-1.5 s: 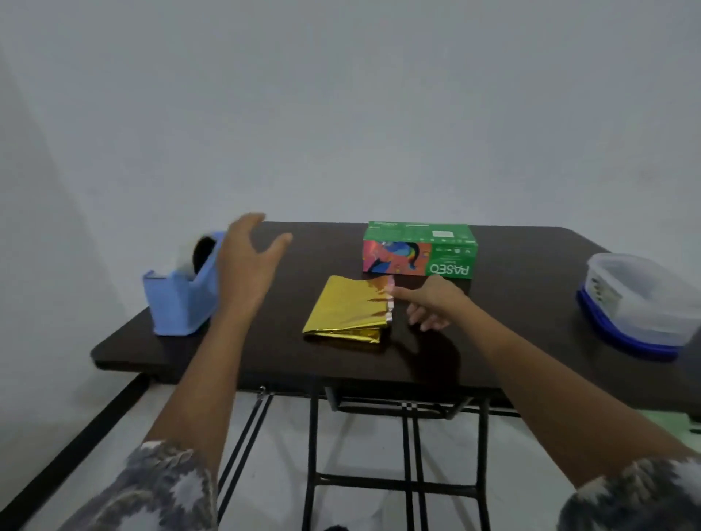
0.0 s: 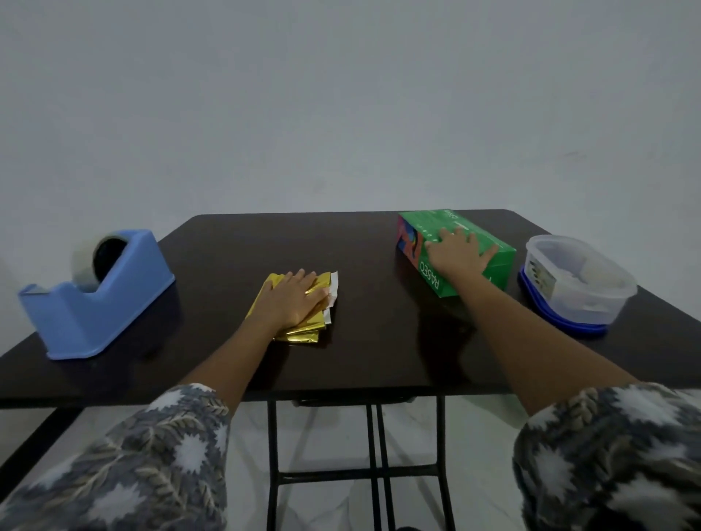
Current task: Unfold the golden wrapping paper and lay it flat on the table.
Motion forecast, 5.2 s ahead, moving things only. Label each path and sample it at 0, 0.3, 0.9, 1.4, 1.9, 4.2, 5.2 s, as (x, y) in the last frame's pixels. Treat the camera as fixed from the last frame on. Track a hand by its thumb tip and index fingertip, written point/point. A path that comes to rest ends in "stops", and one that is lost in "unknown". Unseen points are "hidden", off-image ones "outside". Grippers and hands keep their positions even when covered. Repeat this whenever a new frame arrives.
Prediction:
gold foil wrapping paper: (301, 310) (318, 300) (327, 287) (329, 257) (341, 260) (284, 274) (293, 253)
left hand: (325, 288)/(315, 269) (313, 237)/(327, 251) (289, 209)/(319, 211) (338, 216)/(316, 195) (350, 231)/(343, 213) (303, 286)/(279, 281) (275, 278)/(241, 272)
right hand: (431, 239)/(446, 228) (357, 247)/(371, 228) (340, 218)/(332, 237) (348, 210)/(369, 236) (359, 227)/(369, 238) (390, 214)/(391, 222) (299, 244)/(295, 243)

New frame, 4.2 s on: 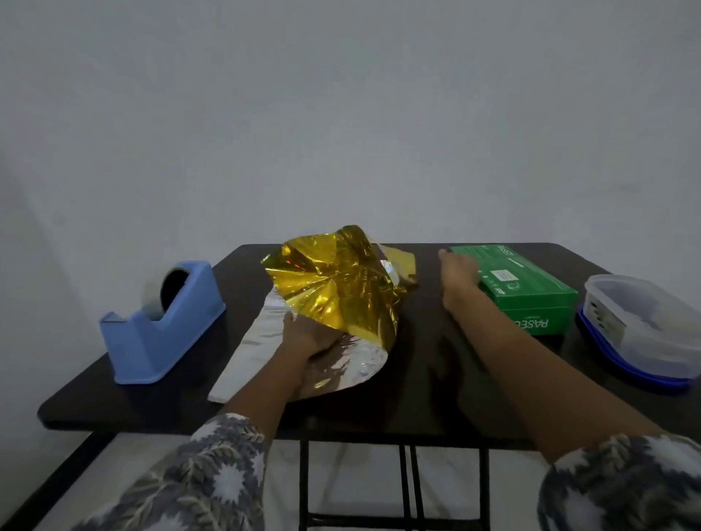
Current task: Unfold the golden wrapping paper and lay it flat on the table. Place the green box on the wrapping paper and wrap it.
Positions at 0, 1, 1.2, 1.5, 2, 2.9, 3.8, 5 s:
gold foil wrapping paper: (329, 307) (341, 288) (360, 284) (354, 272) (366, 293) (387, 336) (379, 346) (379, 346)
green Paseo tissue box: (515, 288) (515, 288) (515, 288) (515, 288) (515, 288) (515, 288) (515, 288) (385, 259)
left hand: (347, 320)/(322, 313) (320, 310)/(286, 303) (334, 313)/(310, 315) (337, 322)/(305, 323) (378, 327)/(332, 322) (386, 302)/(374, 291) (396, 297)/(386, 280) (331, 223)/(332, 240)
right hand: (437, 250)/(437, 257) (351, 281)/(345, 279) (371, 293)/(381, 302) (401, 321)/(406, 309) (386, 343)/(397, 333) (398, 309)/(395, 298) (405, 286)/(416, 265) (424, 273)/(458, 220)

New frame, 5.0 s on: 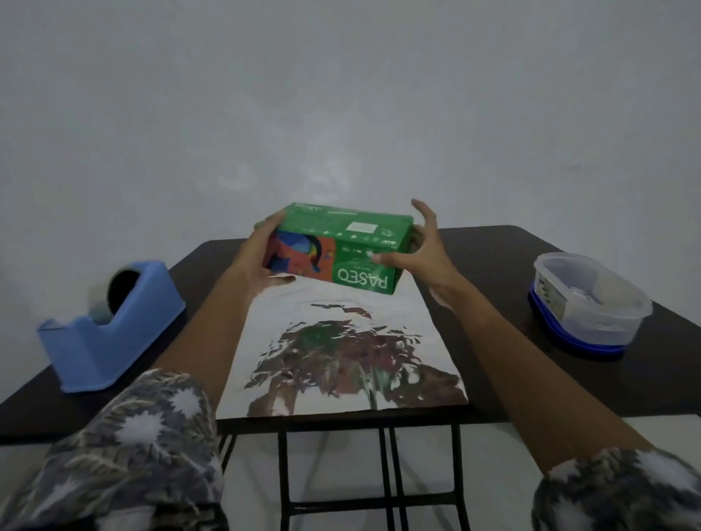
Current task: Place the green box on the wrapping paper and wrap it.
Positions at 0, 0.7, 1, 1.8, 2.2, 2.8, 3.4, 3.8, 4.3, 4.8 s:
gold foil wrapping paper: (345, 334) (345, 334) (345, 334) (345, 334) (345, 334) (345, 334) (366, 341) stops
green Paseo tissue box: (340, 247) (328, 274) (333, 277) (372, 268) (377, 276) (364, 277) stops
left hand: (285, 214)/(290, 231) (281, 263)/(280, 264) (287, 264)/(286, 265) (314, 259)/(307, 248) (321, 260)/(314, 253) (336, 283)/(304, 260) (334, 332)/(306, 294) (341, 367)/(333, 327) (312, 280)/(294, 272) (307, 264)/(302, 267)
right hand: (379, 260)/(412, 206) (376, 247)/(379, 249) (386, 251)/(382, 257) (431, 246)/(415, 255) (435, 254)/(418, 268) (424, 256)/(409, 264) (425, 286)/(437, 285) (412, 306)/(434, 290) (422, 249)/(424, 262) (447, 249)/(432, 263)

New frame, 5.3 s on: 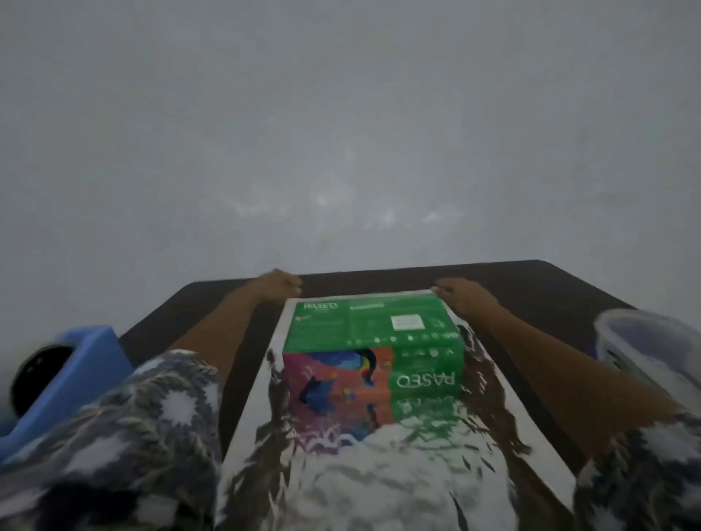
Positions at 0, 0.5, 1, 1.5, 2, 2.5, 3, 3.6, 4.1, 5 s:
green Paseo tissue box: (373, 345) (373, 345) (373, 345) (373, 345) (373, 345) (373, 345) (372, 363) (378, 370) (381, 370) (360, 370)
left hand: (295, 290)/(298, 299) (311, 306)/(308, 304) (295, 272)/(299, 270) (267, 333)/(276, 335) (260, 332)/(275, 328) (354, 370)/(346, 316) (349, 361)/(347, 324) (342, 384)/(339, 353) (337, 389)/(337, 353) (325, 384)/(317, 329)
right hand: (434, 286)/(438, 285) (426, 298)/(428, 294) (439, 264)/(436, 257) (480, 329)/(458, 332) (386, 341)/(383, 310) (388, 350)/(382, 311) (384, 352)/(379, 324) (405, 353)/(402, 333) (386, 352)/(384, 292) (368, 365)/(362, 313)

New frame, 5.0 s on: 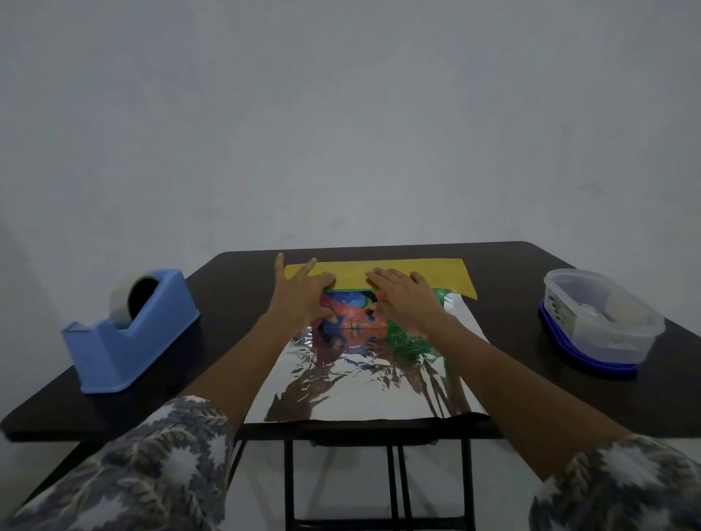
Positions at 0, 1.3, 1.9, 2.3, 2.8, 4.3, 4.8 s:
green Paseo tissue box: (365, 305) (383, 305) (362, 308) (365, 309) (365, 309) (363, 312) (361, 313)
blue tape dispenser: (131, 333) (131, 333) (131, 333) (131, 333) (147, 320) (215, 312) (215, 312)
left hand: (339, 315)/(333, 277) (343, 313)/(336, 278) (340, 312)/(334, 280) (310, 287)/(283, 239) (141, 351)/(61, 339) (327, 331)/(325, 310) (326, 332)/(319, 305)
right hand: (371, 301)/(368, 265) (434, 265)/(442, 237) (352, 301)/(349, 271) stops

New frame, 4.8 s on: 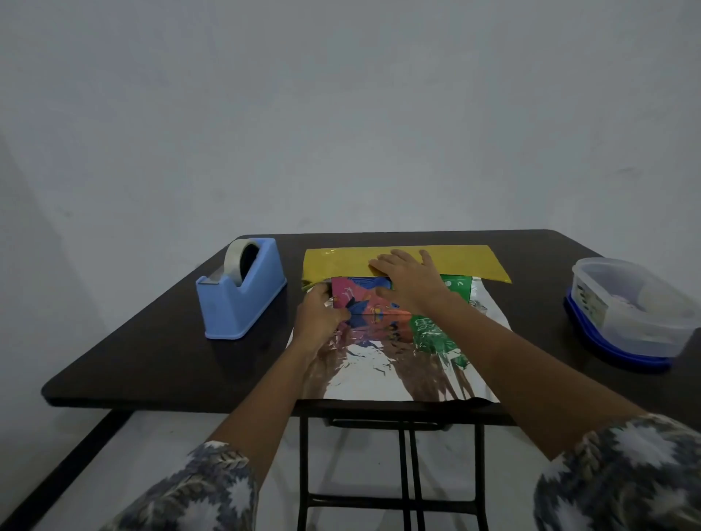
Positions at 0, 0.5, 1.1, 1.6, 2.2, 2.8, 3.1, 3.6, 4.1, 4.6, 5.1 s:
left hand: (349, 314)/(342, 287) (347, 311)/(343, 283) (351, 309)/(342, 284) (351, 298)/(333, 303) (365, 303)/(318, 282) (366, 272)/(357, 242) (363, 282)/(358, 263) (365, 296)/(358, 265) (340, 279)/(355, 259) (346, 275)/(340, 269) (352, 280)/(352, 267)
right hand: (373, 285)/(370, 256) (373, 285)/(370, 257) (372, 286)/(370, 255) (376, 288)/(374, 255) (379, 286)/(381, 244) (381, 289)/(381, 249) (393, 289)/(381, 259) (456, 265)/(464, 259) (387, 289)/(378, 255) stops

